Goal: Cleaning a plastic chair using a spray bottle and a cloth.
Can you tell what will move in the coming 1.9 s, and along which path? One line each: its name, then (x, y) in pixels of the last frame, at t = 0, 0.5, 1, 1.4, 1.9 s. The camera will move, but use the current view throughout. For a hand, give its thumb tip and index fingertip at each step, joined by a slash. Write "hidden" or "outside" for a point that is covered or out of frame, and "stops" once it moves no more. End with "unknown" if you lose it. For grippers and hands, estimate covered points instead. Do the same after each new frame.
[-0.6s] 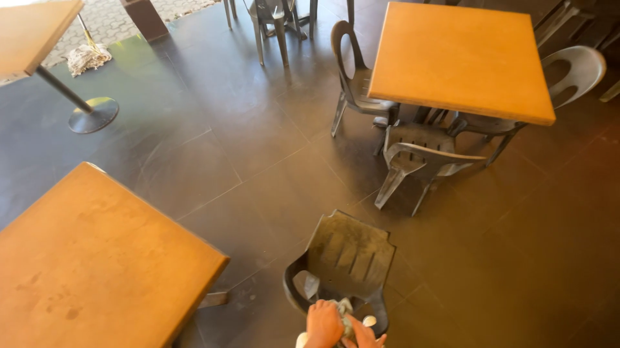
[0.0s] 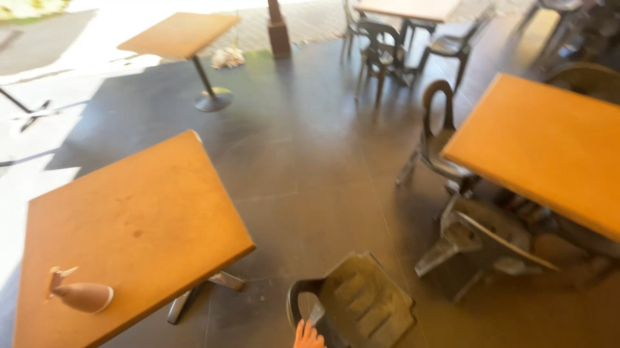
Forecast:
grey cleaning cloth: (327, 346) outside outside (325, 343) (319, 330)
left hand: (326, 340)/(318, 337) (331, 344)/outside outside (320, 338)/(321, 343) (315, 331)/(307, 326)

